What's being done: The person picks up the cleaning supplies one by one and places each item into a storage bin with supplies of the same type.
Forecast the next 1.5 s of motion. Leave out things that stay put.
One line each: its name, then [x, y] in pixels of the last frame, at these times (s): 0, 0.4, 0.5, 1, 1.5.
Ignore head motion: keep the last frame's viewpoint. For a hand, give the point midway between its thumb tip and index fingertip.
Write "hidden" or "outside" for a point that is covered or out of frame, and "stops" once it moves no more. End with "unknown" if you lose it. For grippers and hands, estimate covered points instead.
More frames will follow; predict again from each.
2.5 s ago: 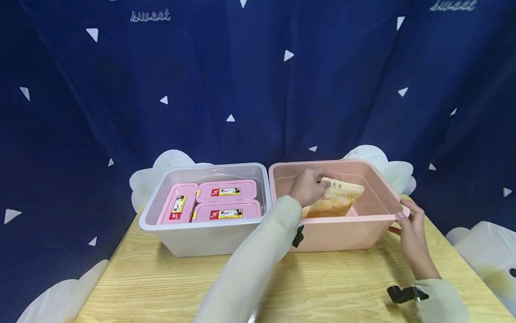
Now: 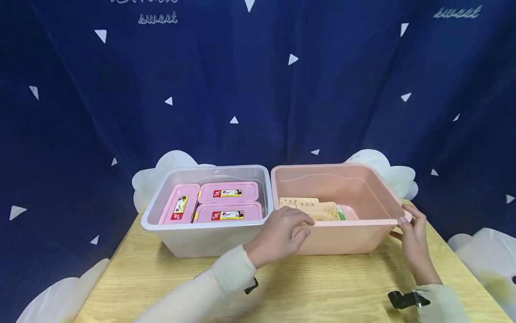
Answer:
left hand: [313, 225] [281, 247] [275, 250] [270, 254] [264, 258]

